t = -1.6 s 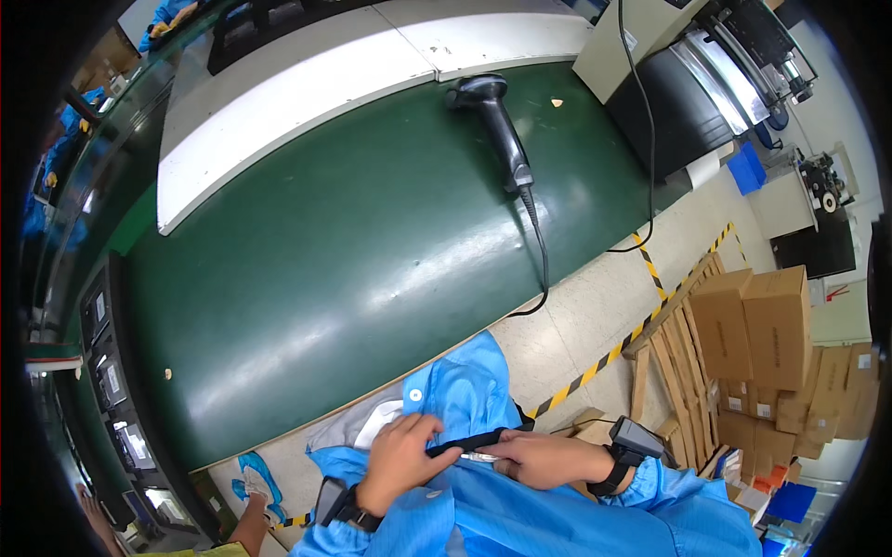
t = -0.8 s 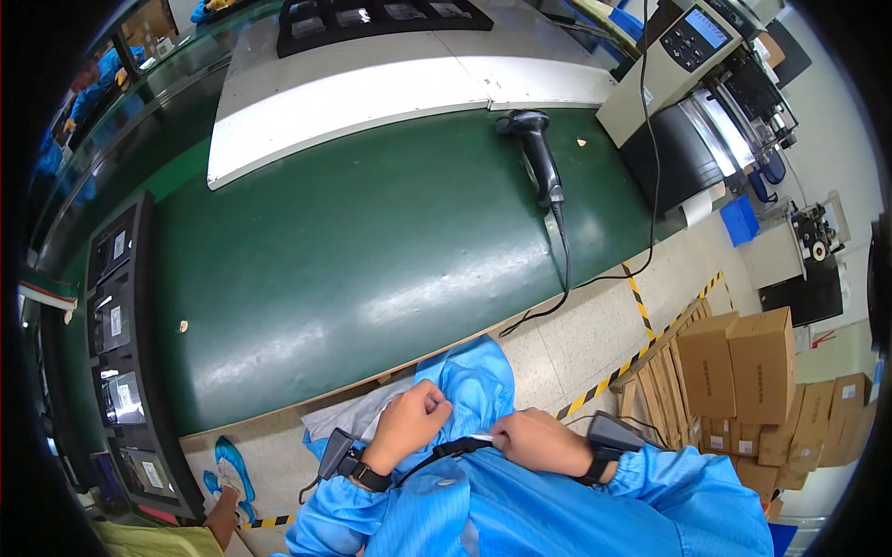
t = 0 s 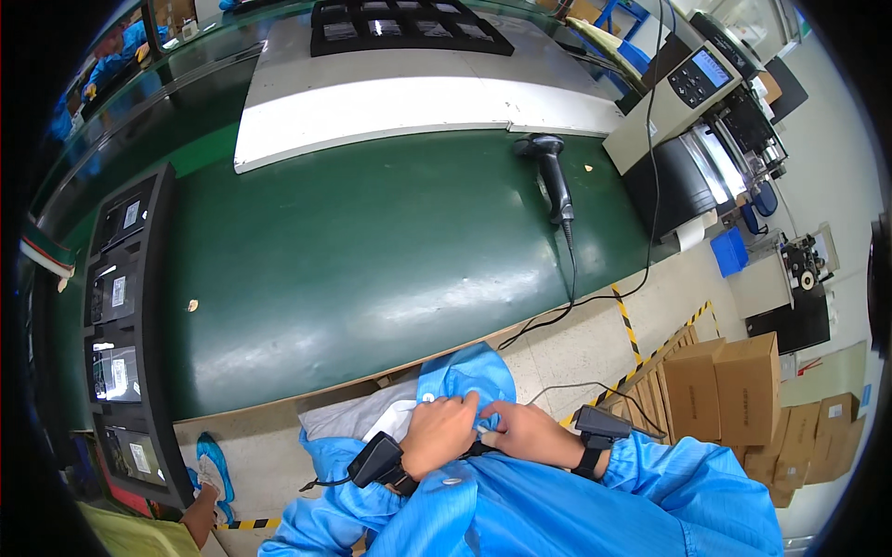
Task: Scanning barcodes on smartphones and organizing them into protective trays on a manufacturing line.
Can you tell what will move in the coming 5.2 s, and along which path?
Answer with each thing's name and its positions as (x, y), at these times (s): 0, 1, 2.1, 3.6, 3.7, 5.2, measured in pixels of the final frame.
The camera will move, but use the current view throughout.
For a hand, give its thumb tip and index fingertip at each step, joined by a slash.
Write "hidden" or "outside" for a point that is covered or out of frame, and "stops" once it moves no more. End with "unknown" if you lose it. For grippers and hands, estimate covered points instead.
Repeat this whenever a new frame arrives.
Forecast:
black foam tray with four phones: (123, 334) (123, 334) (151, 323) (270, 249) (269, 249) (377, 210)
black foam tray with three phones: hidden hidden hidden (128, 359) (128, 359) (171, 312)
left hand: (471, 428)/(464, 413) (497, 393)/(492, 395) (124, 455)/(120, 454) (308, 413)/(296, 428) (309, 412)/(296, 427) (151, 259)/(152, 212)
right hand: (491, 438)/(490, 416) (489, 409)/(492, 383) (478, 398)/(485, 378) (333, 220)/(333, 233) (337, 221)/(336, 234) (440, 159)/(457, 178)

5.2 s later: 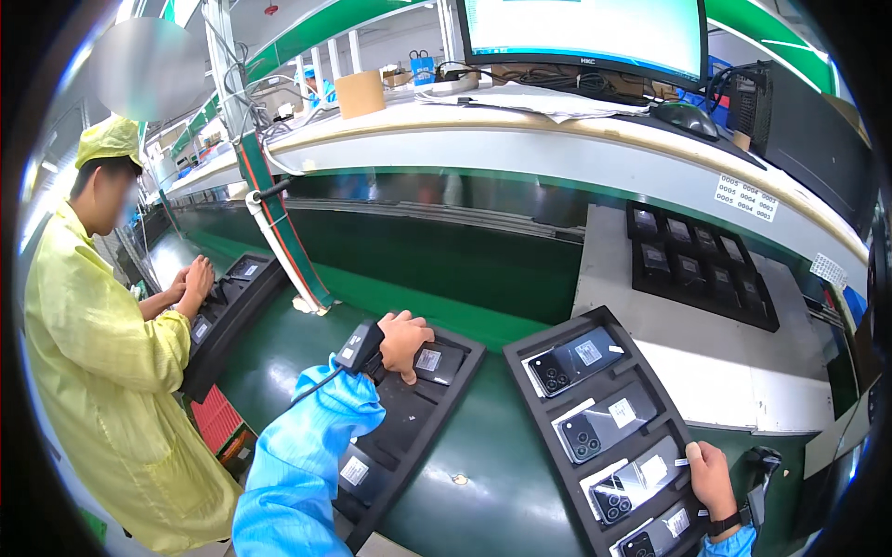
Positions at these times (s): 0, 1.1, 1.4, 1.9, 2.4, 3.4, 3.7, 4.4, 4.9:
black foam tray with four phones: (616, 448) (613, 440) (634, 446) (629, 447) (629, 448) (718, 367) (719, 348) (710, 388) (705, 389)
left hand: (409, 379)/(428, 340) (442, 408)/(460, 377) (553, 490)/(577, 461) (593, 511)/(591, 497) (486, 465)/(452, 430) (615, 449)/(611, 402) (592, 468)/(591, 446) (591, 455)/(590, 449) (591, 452)/(590, 447)
right hand: (691, 445)/(693, 461) (686, 427)/(686, 430) (716, 449)/(713, 443) (695, 513)/(715, 491) (716, 489)/(719, 477) (676, 410)/(700, 386) (676, 382)/(697, 362) (712, 424)/(727, 424) (734, 416)/(723, 420)

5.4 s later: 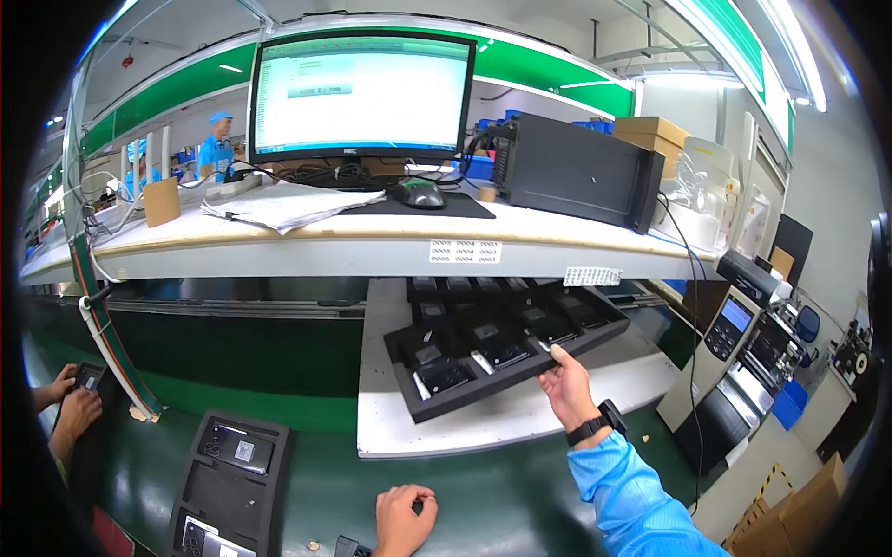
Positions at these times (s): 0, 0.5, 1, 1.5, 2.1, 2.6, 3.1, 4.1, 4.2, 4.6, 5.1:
black foam tray with four phones: (505, 345) (493, 305) (490, 313) stops
black foam tray with three phones: (230, 501) (230, 501) (230, 501) (230, 501) (311, 537) (326, 516) (321, 512) (460, 399) (448, 400) (447, 397) (455, 404)
black foam tray with four phones: (84, 404) (84, 404) (84, 404) (84, 404) (84, 404) (172, 518) (171, 503) (263, 530) (279, 529) (292, 529) (302, 532)
left hand: (431, 499)/(429, 498) (443, 506)/(439, 505) (448, 495)/(443, 493) outside outside (176, 553)/(185, 521) (172, 550)/(168, 526) outside outside outside outside
right hand: (555, 348)/(549, 353) (520, 311)/(516, 313) (495, 336)/(496, 346) (449, 520)/(448, 524) outside/(376, 547) (403, 547)/(397, 536) (400, 550)/(396, 538) (520, 376)/(509, 366) (487, 370)/(478, 359) (395, 368)/(404, 367) (433, 446)/(449, 429)

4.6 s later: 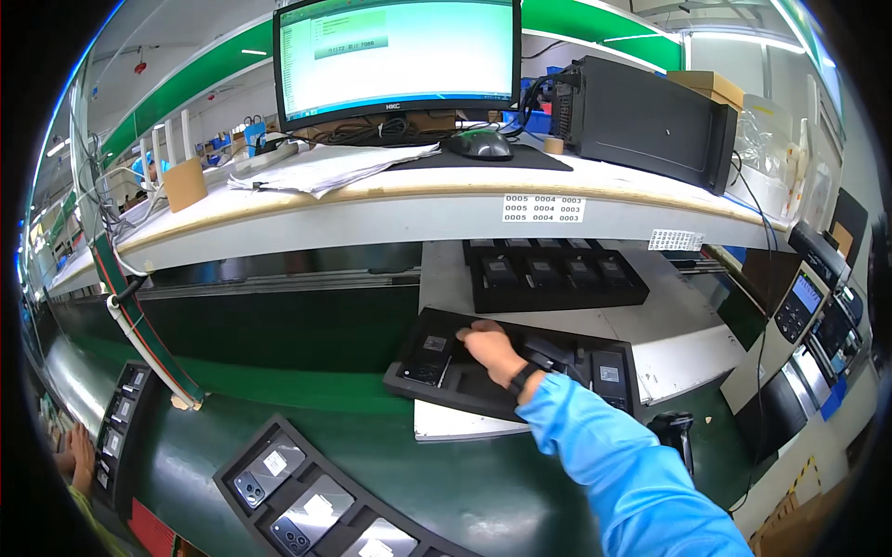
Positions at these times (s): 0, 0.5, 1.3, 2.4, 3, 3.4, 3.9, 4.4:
black foam tray with three phones: (509, 369) (517, 376) (538, 356) (553, 260) stops
black foam tray with four phones: (341, 526) (356, 533) (349, 536) (373, 537) (443, 551) (523, 523) (466, 519) (510, 492)
black barcode scanner: (677, 436) (677, 436) (677, 436) hidden (675, 432) (662, 466) (621, 436) (629, 445)
left hand: outside outside outside outside outside outside (478, 555)/(460, 553) (513, 537)/(498, 529)
right hand: (455, 340)/(464, 337) (496, 425)/(512, 405) (574, 372)/(570, 370) (596, 433)/(595, 429) (671, 455)/(672, 452) (667, 475)/(645, 462) (614, 469)/(614, 458) (617, 461)/(619, 453)

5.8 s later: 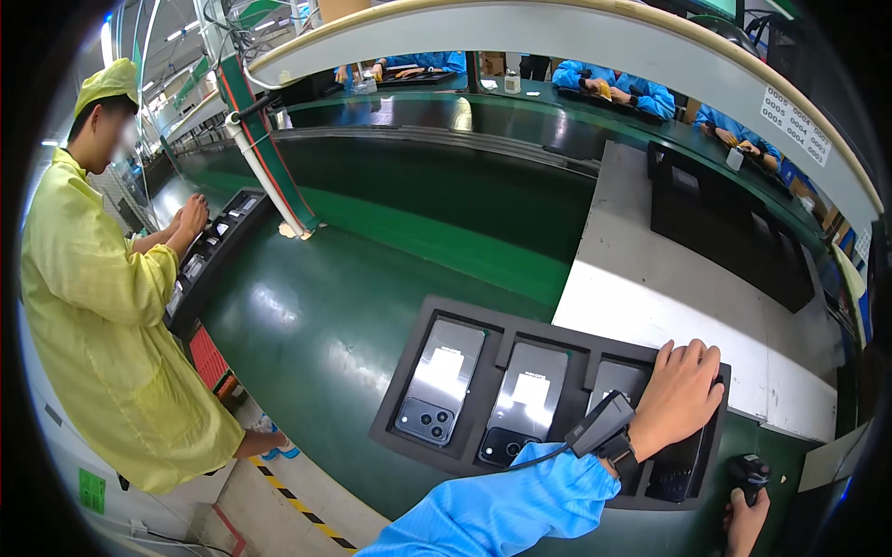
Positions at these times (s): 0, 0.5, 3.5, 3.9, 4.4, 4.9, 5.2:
black foam tray with four phones: (557, 407) (560, 405) (585, 414) (585, 414) (565, 406) (564, 393) (564, 393)
black barcode scanner: (747, 487) (747, 486) (748, 486) (748, 486) (671, 468) (671, 463) (740, 494)
smartphone with barcode sticker: (677, 457) (679, 456) (676, 437) (673, 446) (683, 435) stops
left hand: (715, 385)/(709, 370) (711, 384)/(705, 371) (696, 396)/(689, 369) (692, 411)/(698, 377) (611, 370)/(613, 346) (624, 407)/(630, 373) (636, 429)/(644, 377)
right hand: (736, 492)/(738, 489) (737, 489)/(739, 487) (694, 480)/(691, 496) (744, 491)/(772, 479) (660, 469)/(657, 469) (647, 469)/(651, 468) (724, 489)/(733, 483)

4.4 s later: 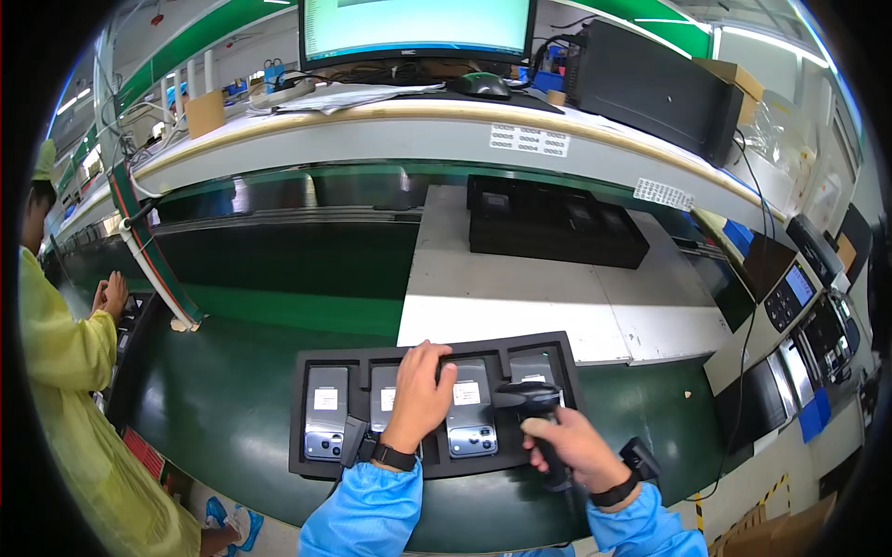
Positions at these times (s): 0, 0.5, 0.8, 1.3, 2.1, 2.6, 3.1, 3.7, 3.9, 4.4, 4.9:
black barcode scanner: (538, 422) (538, 419) (638, 422) (639, 412) (641, 413) (640, 421) stops
smartphone with barcode sticker: (470, 408) (470, 408) (470, 408) (468, 413) (467, 410) (452, 401) (455, 400) (457, 403) (456, 403) (460, 407) (471, 418)
white printed label: hidden hidden hidden hidden hidden (799, 370) (799, 370) (802, 352) (803, 349) (700, 373) hidden
left hand: (453, 367)/(450, 349) (480, 392)/(474, 365) (502, 407)/(491, 365) (486, 392)/(477, 341) (481, 383)/(472, 342) (450, 387)/(450, 346) (451, 386)/(450, 347) (457, 389)/(453, 350) (457, 388)/(453, 349) (467, 389)/(458, 348) (498, 386)/(474, 340)
right hand: (529, 426)/(531, 428) (522, 431)/(530, 431) (621, 425)/(628, 417) (631, 416)/(632, 414) (634, 412)/(640, 406) (783, 363)/(779, 360) (792, 344)/(786, 340) (789, 339)/(780, 342) (790, 339)/(781, 340) (683, 399)/(674, 405) (551, 420)/(552, 409)

